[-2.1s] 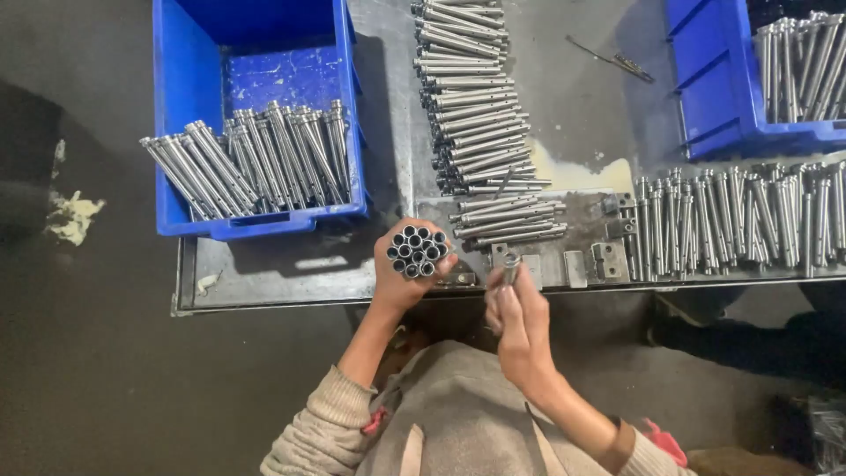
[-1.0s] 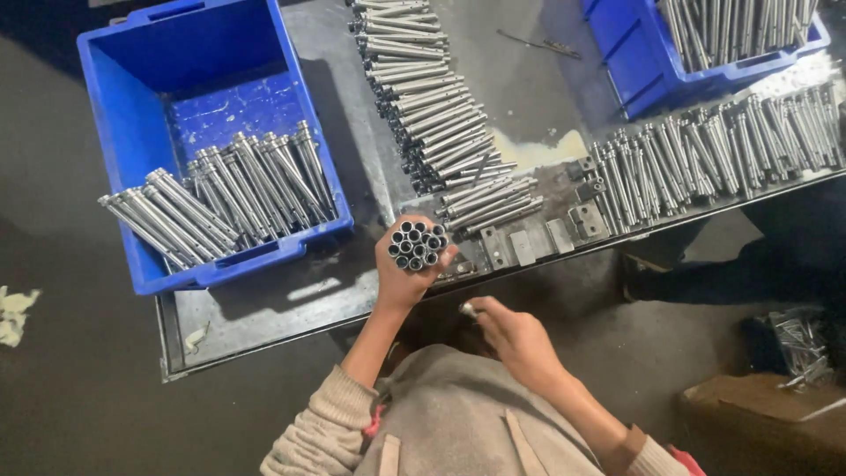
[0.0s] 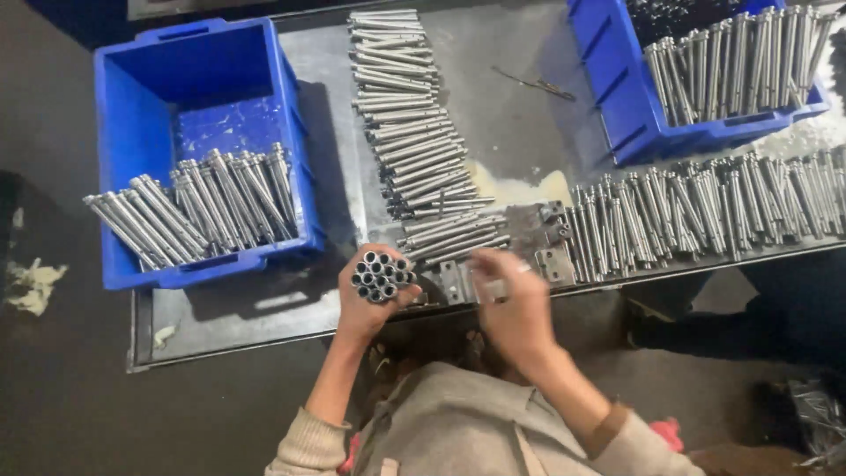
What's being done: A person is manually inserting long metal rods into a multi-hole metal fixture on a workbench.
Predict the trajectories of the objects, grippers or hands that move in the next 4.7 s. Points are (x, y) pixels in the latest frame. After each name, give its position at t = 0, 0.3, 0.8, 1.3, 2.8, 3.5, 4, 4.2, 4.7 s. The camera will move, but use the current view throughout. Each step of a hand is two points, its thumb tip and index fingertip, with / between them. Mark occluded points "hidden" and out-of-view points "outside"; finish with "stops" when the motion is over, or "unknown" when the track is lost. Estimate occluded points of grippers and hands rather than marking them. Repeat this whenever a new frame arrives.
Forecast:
bundle of steel tubes: (379, 276) (355, 270) (353, 261) (365, 262) (365, 262) (370, 261) (368, 260) (371, 266) (357, 262)
steel tube: hidden (416, 275) (406, 314) (479, 268) (404, 317) (476, 281) (589, 256) hidden hidden
steel tube: hidden (407, 261) (428, 282) (436, 281) hidden hidden hidden hidden hidden
left hand: (428, 289)/(402, 264) (398, 276)/(386, 259) (391, 268)/(382, 256) (402, 272)/(391, 261) (401, 271)/(392, 257) (402, 269)/(394, 256) (405, 263)/(396, 256) (409, 269)/(399, 255) (393, 264)/(383, 259)
right hand: (474, 275)/(469, 255) (412, 287)/(416, 292) (408, 322)/(389, 335) (477, 284)/(481, 268) (404, 315)/(390, 336) (471, 285)/(473, 278) (581, 241)/(574, 242) (589, 216)/(620, 182) (412, 327)/(393, 341)

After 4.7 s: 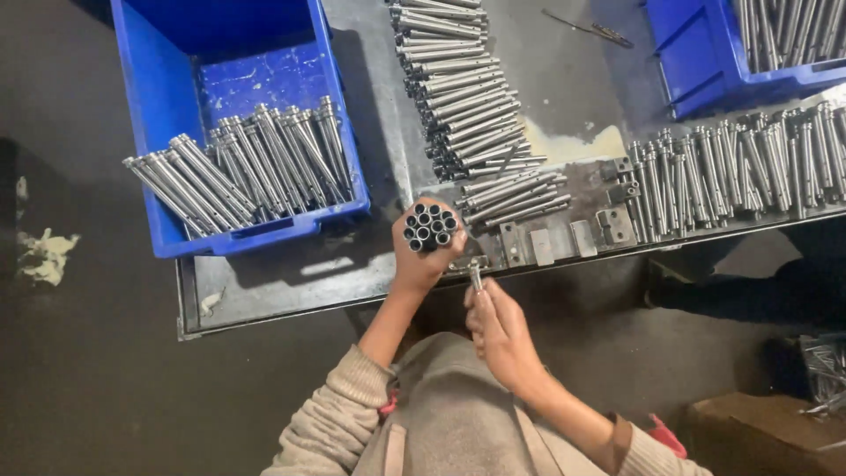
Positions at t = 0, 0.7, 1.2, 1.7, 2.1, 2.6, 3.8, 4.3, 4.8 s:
bundle of steel tubes: (430, 227) (429, 222) (428, 221) (423, 223) (440, 232) (441, 245) (429, 230) stops
steel tube: (477, 280) (471, 287) (468, 281) (552, 250) (538, 260) hidden hidden hidden hidden
steel tube: hidden hidden hidden hidden hidden hidden (468, 290) (542, 244) (707, 192)
left hand: (469, 229)/(458, 224) (466, 229)/(458, 226) (469, 228)/(463, 223) (469, 224)/(458, 217) (474, 227)/(469, 223) (481, 250)/(467, 231) (466, 232)/(461, 225) (475, 232)/(464, 216) (472, 224)/(466, 229)
right hand: (486, 293)/(465, 307) (472, 292)/(461, 313) (472, 282)/(460, 309) (549, 256)/(545, 244) (533, 265)/(541, 262) (557, 216)/(553, 205) (469, 283)/(461, 309) (537, 248)/(539, 244) (695, 177)/(689, 175)

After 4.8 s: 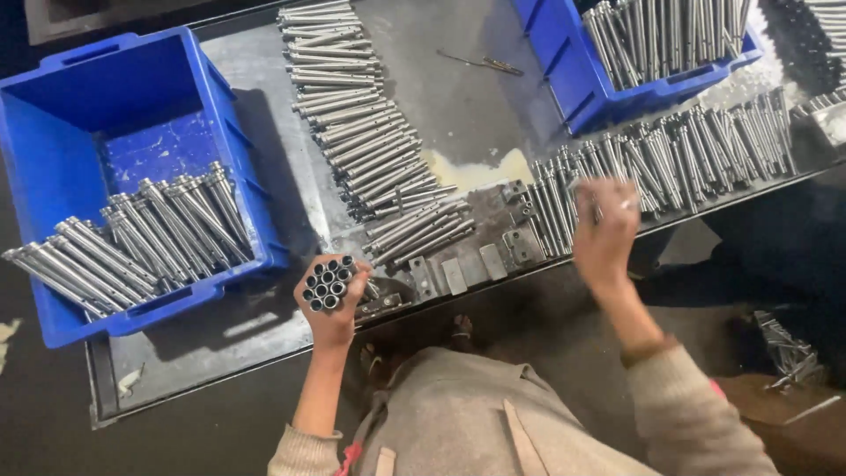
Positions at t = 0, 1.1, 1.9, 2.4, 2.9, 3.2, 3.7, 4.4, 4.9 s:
bundle of steel tubes: (329, 283) (318, 276) (334, 282) (335, 284) (320, 283) (259, 300) (134, 407) (187, 337) (160, 305)
small batch of steel tubes: (419, 231) (419, 231) (419, 231) (419, 231) (411, 231) (419, 229) (282, 322) (272, 307) (281, 274)
steel tube: hidden (395, 341) (362, 129) (368, 139) stops
left hand: (367, 267)/(363, 272) (352, 282)/(348, 271) (370, 274)/(363, 265) (366, 272)/(358, 264) (353, 270)/(343, 265) (287, 276)/(278, 274) (152, 380)/(142, 382) (169, 315)/(171, 329) (153, 277)/(155, 286)
right hand: (579, 192)/(573, 191) (378, 311)/(372, 338) (351, 140)/(338, 127) (442, 246)/(412, 197) (440, 257)/(429, 218) (436, 259)/(435, 216) (255, 350)/(276, 328) (254, 333)/(266, 306) (267, 312)/(302, 273)

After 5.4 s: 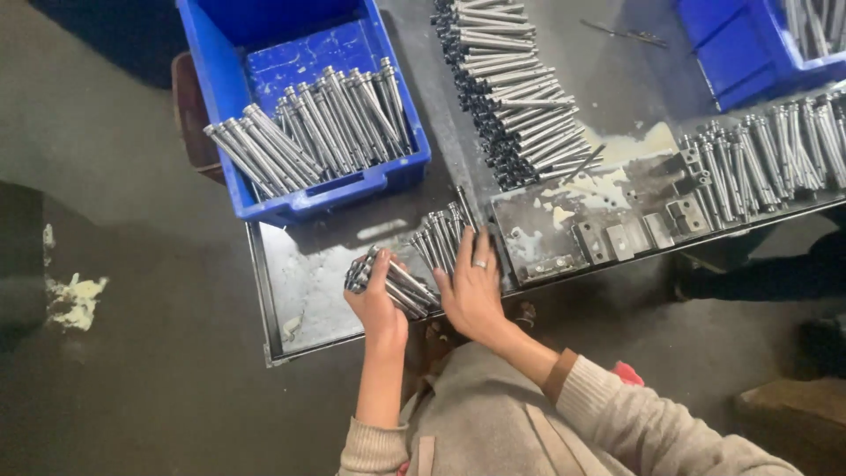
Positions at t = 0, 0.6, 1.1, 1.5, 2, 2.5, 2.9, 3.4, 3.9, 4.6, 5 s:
bundle of steel tubes: (383, 278) (542, 219) (533, 223) (533, 220) (531, 220) (527, 220) (523, 217) (536, 231) (561, 236) (520, 228) (544, 224)
steel tube: hidden (606, 206) (565, 307) (556, 283) (570, 310) (554, 293) (561, 303) (626, 195) hidden hidden hidden
left hand: (391, 251)/(379, 260) (577, 209)/(562, 207) (575, 216)/(564, 218) (571, 217)/(560, 217) (572, 215)/(559, 216) (565, 214)/(557, 219) (564, 212)/(552, 217) (568, 221)/(564, 215) (595, 228)/(582, 222) (565, 223)/(556, 224) (578, 224)/(567, 208)
right hand: (438, 275)/(469, 231) (595, 216)/(589, 215) (558, 279)/(548, 300) (552, 279)/(546, 301) (558, 273)/(559, 298) (556, 294)/(565, 330) (556, 282)/(549, 305) (625, 202)/(612, 212) (637, 88)/(622, 83) (558, 285)/(544, 307) (569, 307)/(552, 301)

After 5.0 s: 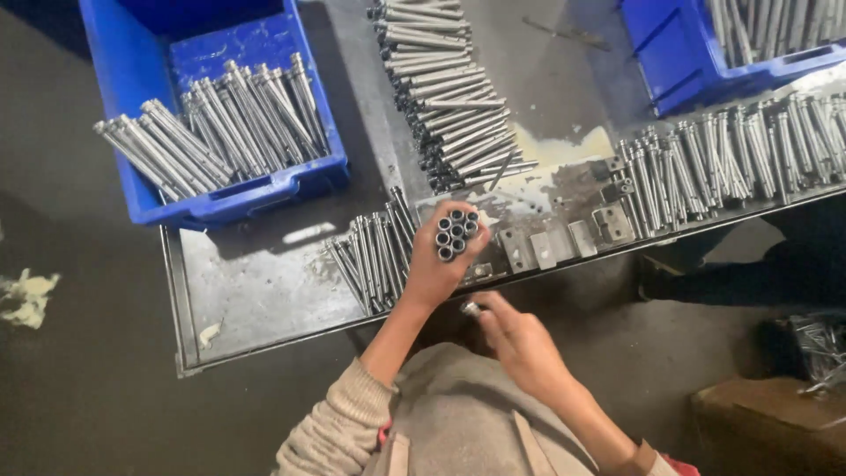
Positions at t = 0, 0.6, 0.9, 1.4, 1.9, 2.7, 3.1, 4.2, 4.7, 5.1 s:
bundle of steel tubes: (455, 233) (464, 239) (456, 249) (435, 246) (434, 240) (448, 239) (444, 245) (437, 241) (438, 238) (451, 237)
steel tube: (473, 311) (548, 290) (740, 129) hidden hidden hidden hidden hidden hidden hidden
steel tube: hidden hidden hidden (512, 268) (479, 321) (535, 259) (563, 244) hidden hidden hidden
steel tube: hidden hidden hidden hidden hidden hidden hidden (475, 296) (492, 286) (494, 303)
left hand: (488, 233)/(478, 217) (499, 227)/(497, 224) (482, 229)/(469, 212) (470, 228)/(459, 232) (467, 225)/(457, 231) (484, 219)/(482, 227) (478, 217)/(478, 231) (469, 221)/(470, 229) (469, 219)/(472, 228) (484, 226)/(479, 218)
right hand: (487, 317)/(473, 310) (542, 291)/(552, 288) (700, 141)/(742, 115) (518, 275)/(495, 297) (473, 292)/(466, 320) (531, 262)/(534, 257) (530, 257)/(533, 249) (477, 298)/(464, 320) (493, 290)/(481, 312) (506, 308)/(488, 316)

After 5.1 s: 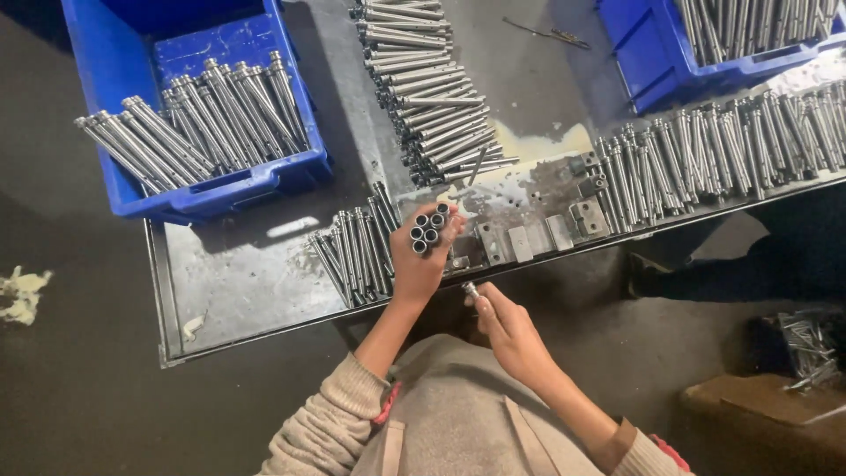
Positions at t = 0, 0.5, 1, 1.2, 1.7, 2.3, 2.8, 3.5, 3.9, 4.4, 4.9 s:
bundle of steel tubes: (428, 229) (423, 225) (418, 227) (422, 231) (436, 248) (420, 239) (421, 230) (422, 235) stops
steel tube: (473, 294) (479, 300) (465, 330) (499, 349) hidden hidden hidden hidden hidden hidden hidden
steel tube: hidden hidden hidden hidden hidden (458, 307) (457, 308) (521, 254) stops
left hand: (460, 218)/(456, 210) (456, 210)/(456, 205) (450, 217)/(449, 207) (456, 220)/(455, 213) (475, 236)/(474, 223) (456, 222)/(456, 229) (454, 216)/(457, 223) (453, 217)/(456, 208) (441, 214)/(444, 205) stops
right hand: (485, 299)/(468, 307) (474, 278)/(462, 300) (469, 333)/(464, 344) (491, 335)/(487, 338) (496, 295)/(490, 286) (455, 284)/(443, 307) (453, 282)/(446, 307) (513, 263)/(519, 262) stops

